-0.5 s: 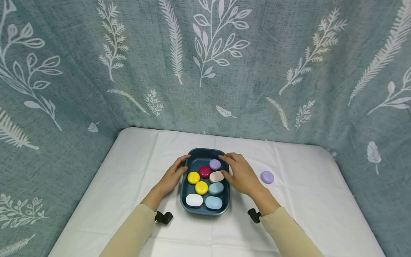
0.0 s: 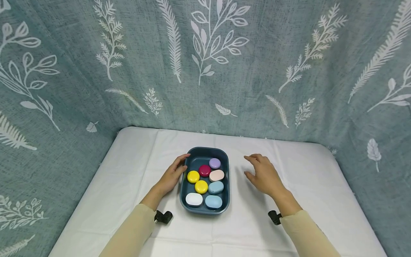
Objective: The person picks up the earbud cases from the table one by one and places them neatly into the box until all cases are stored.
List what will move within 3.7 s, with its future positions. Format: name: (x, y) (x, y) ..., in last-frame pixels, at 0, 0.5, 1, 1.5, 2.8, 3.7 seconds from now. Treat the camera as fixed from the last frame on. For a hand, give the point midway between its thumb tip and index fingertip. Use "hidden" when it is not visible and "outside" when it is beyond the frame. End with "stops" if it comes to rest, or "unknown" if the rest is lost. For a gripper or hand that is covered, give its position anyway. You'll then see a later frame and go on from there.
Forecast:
round lavender earbud case: (267, 175) (267, 175) (267, 175) (260, 174) (224, 160) (202, 165)
right hand: (248, 163) (264, 169) (266, 172) (261, 170) (225, 158) (205, 163)

